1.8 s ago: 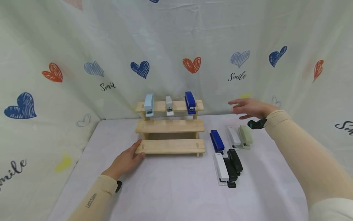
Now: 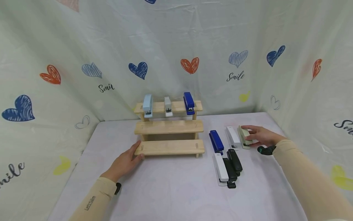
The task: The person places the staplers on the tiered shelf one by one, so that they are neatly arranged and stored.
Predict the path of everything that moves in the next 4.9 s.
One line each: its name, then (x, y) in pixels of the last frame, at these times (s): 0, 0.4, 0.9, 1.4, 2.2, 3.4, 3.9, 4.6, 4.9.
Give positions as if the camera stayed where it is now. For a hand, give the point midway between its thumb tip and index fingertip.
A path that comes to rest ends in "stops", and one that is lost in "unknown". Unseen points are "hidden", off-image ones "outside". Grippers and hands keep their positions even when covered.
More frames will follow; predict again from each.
pale green stapler: (244, 137) (244, 137) (244, 137) (244, 137) (245, 136) (204, 134) (172, 133) (161, 130) (156, 130)
right hand: (242, 133) (243, 134) (242, 135) (242, 136) (243, 135) (202, 131) (169, 132) (156, 128) (150, 126)

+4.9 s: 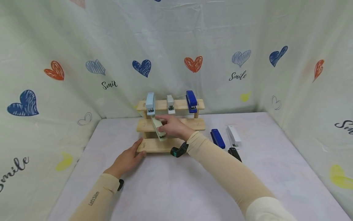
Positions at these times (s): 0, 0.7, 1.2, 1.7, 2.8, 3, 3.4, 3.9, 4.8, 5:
pale green stapler: (159, 128) (156, 128) (153, 128) stops
right hand: (153, 124) (152, 125) (150, 125) (150, 123) (215, 119) (228, 120) (238, 132) (232, 138) stops

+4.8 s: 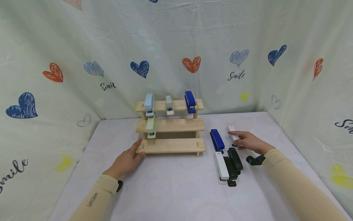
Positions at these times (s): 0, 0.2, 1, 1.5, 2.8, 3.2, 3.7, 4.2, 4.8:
white stapler: (233, 136) (233, 136) (233, 135) (233, 135) (235, 133) (237, 128) (218, 126) (200, 129) (179, 128)
right hand: (230, 138) (230, 138) (230, 138) (231, 138) (234, 134) (235, 129) (218, 128) (198, 131) (176, 128)

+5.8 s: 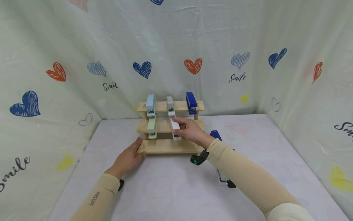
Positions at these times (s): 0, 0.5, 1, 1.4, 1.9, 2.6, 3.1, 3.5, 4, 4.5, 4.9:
right hand: (170, 126) (170, 125) (168, 124) (168, 123) (168, 124) (175, 127) (212, 132) (233, 143) (233, 153) (231, 156) (231, 158)

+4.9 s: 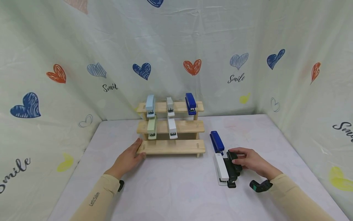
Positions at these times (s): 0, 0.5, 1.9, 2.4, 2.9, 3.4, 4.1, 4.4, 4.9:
black stapler: (234, 162) (235, 162) (238, 154) (228, 142) (210, 134) (200, 131) (196, 129) stops
right hand: (230, 158) (230, 159) (233, 149) (225, 136) (206, 127) (195, 125) (192, 123) stops

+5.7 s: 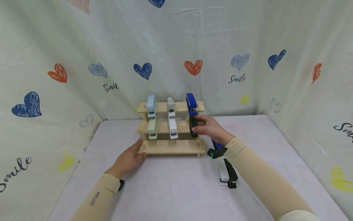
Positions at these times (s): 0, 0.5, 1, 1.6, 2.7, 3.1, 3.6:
right hand: (191, 123) (191, 123) (191, 123) (195, 123) (217, 138) (223, 145) (230, 153)

